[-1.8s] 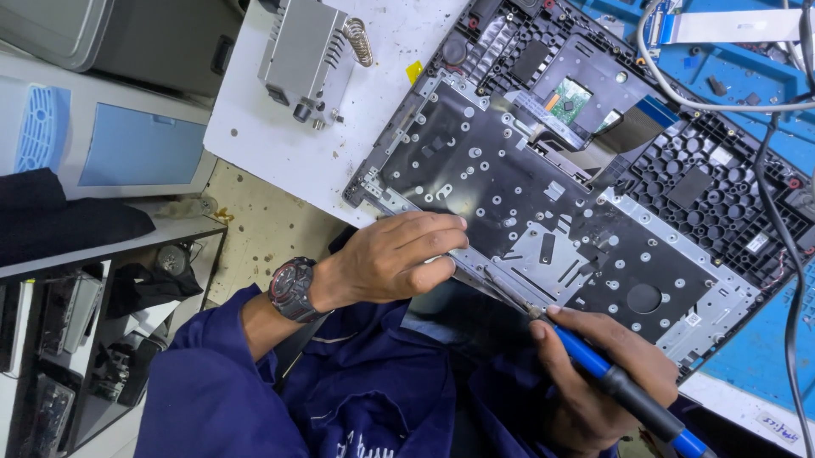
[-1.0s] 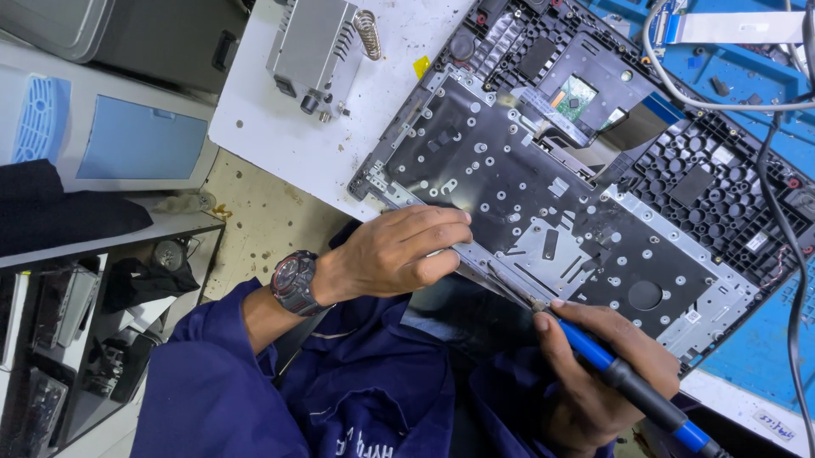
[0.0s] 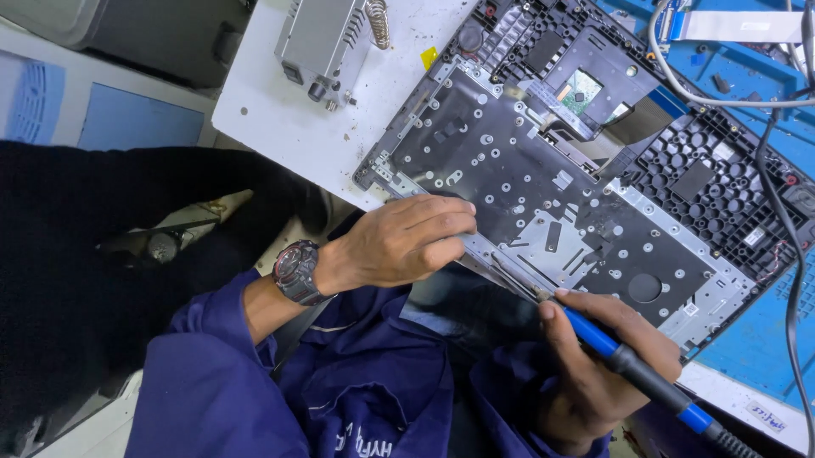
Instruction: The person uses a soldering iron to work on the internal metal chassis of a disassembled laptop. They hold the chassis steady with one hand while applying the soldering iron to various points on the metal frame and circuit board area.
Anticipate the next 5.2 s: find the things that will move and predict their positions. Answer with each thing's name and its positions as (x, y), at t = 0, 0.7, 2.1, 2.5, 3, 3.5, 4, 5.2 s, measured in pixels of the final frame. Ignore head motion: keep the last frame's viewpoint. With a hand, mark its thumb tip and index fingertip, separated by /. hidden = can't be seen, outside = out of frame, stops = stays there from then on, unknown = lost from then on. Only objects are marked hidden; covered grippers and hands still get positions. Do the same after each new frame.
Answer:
blue and black soldering iron: (611, 351) (632, 360) (654, 350) (625, 360) (626, 354) stops
left hand: (457, 229)/(456, 244) (436, 235)/(470, 250) (502, 292)/(478, 234) (517, 313)/(509, 224) (474, 312)/(503, 245) (436, 259)/(494, 238) (423, 244)/(479, 245) (443, 281)/(460, 250)
right hand: (544, 300)/(563, 296) (559, 301)/(576, 300) (583, 303)/(598, 296) (560, 314)/(573, 307) (557, 306)/(578, 301) (555, 299)/(571, 292) (556, 291)/(574, 286) (559, 292)/(576, 284)

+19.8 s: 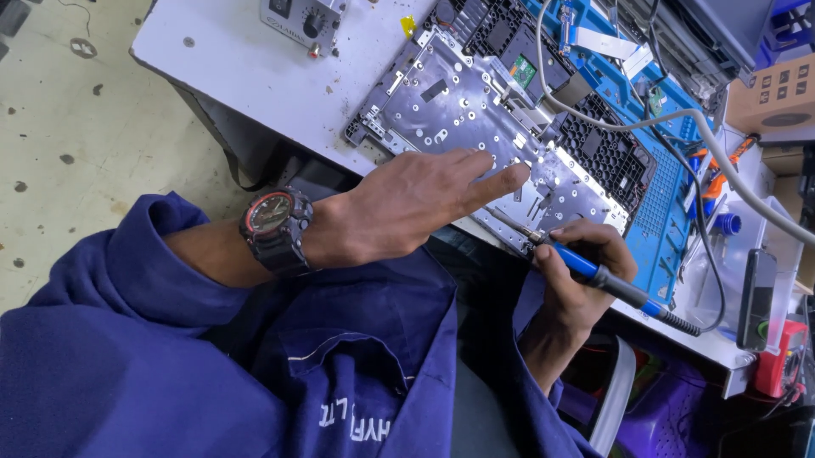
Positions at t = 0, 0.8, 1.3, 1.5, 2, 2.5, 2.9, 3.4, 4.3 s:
right hand: (539, 243)/(561, 240) (526, 248)/(543, 245) (532, 243)/(548, 243) (533, 242)/(550, 243) (533, 242)/(550, 241) (533, 242)/(550, 241) (534, 241)/(551, 242) (534, 241)/(549, 241) (544, 239)/(559, 242)

